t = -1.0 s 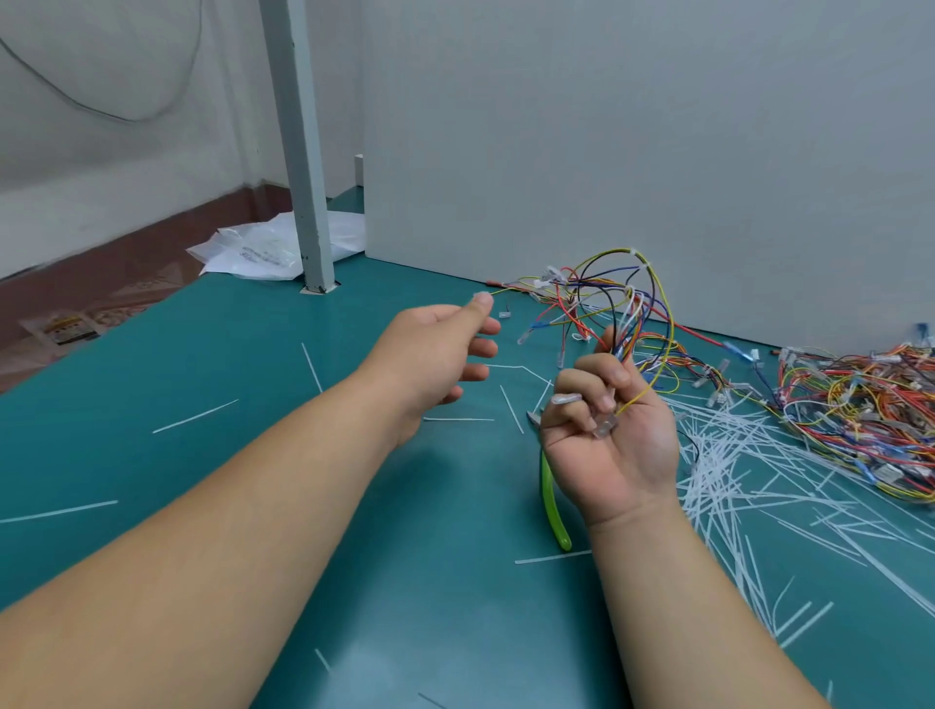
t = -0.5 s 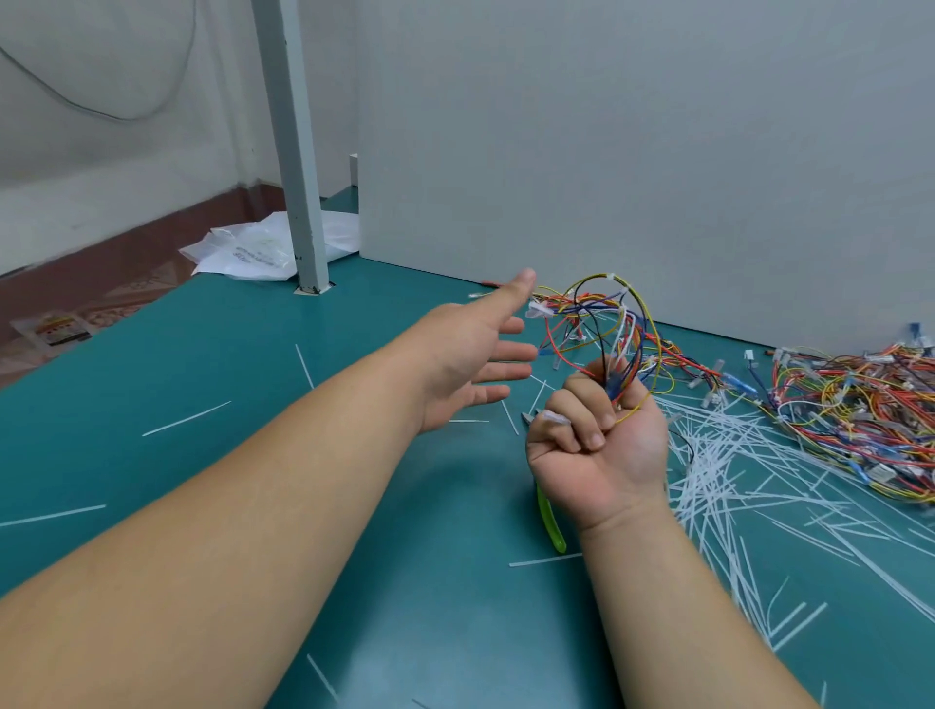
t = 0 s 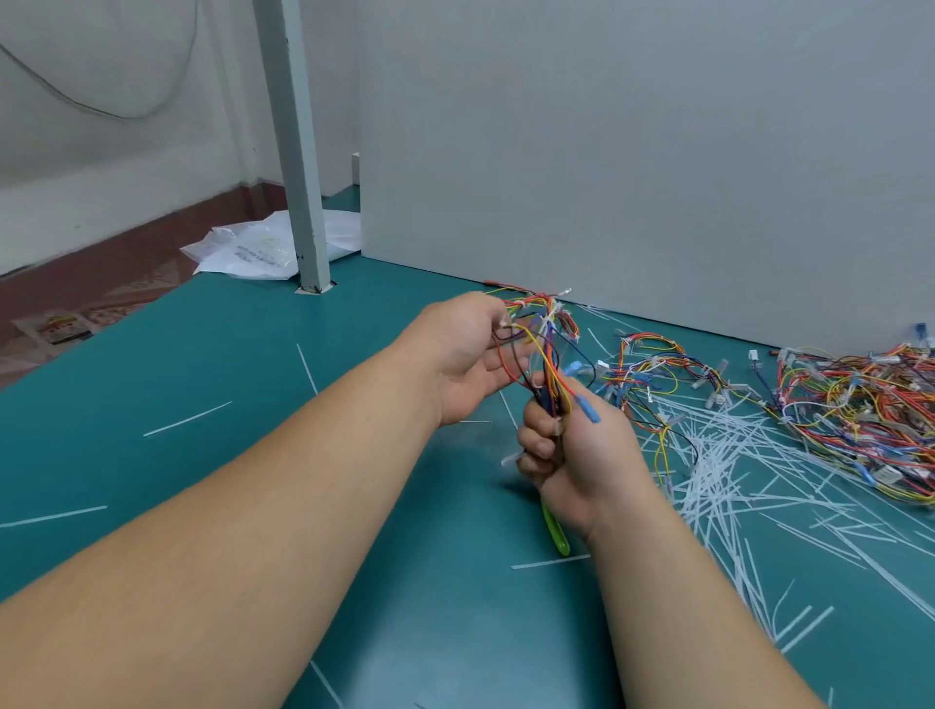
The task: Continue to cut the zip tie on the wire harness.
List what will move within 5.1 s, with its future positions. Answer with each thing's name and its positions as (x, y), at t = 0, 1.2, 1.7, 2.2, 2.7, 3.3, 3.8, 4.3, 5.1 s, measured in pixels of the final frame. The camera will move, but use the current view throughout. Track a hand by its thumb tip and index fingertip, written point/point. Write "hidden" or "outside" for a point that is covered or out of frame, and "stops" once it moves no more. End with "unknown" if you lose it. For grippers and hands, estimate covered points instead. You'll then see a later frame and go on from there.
multicolored wire harness: (546, 351) (542, 411) (585, 408) (544, 424) (476, 429) (509, 495) (408, 253) (484, 245) (590, 280)
left hand: (506, 331)/(523, 317) (529, 317)/(529, 349) (540, 466)/(533, 474) (453, 398)/(502, 396) (504, 324)/(502, 354) (514, 556)/(480, 486) (430, 242)/(415, 248) (521, 241)/(497, 224) (449, 435)/(430, 374)
right hand: (542, 373)/(537, 386) (575, 354)/(560, 371) (640, 345)/(633, 356) (596, 346)/(585, 374) (527, 362)/(489, 391) (665, 354)/(624, 343) (553, 323)/(561, 361) (436, 314)/(450, 274) (571, 271)/(575, 279)

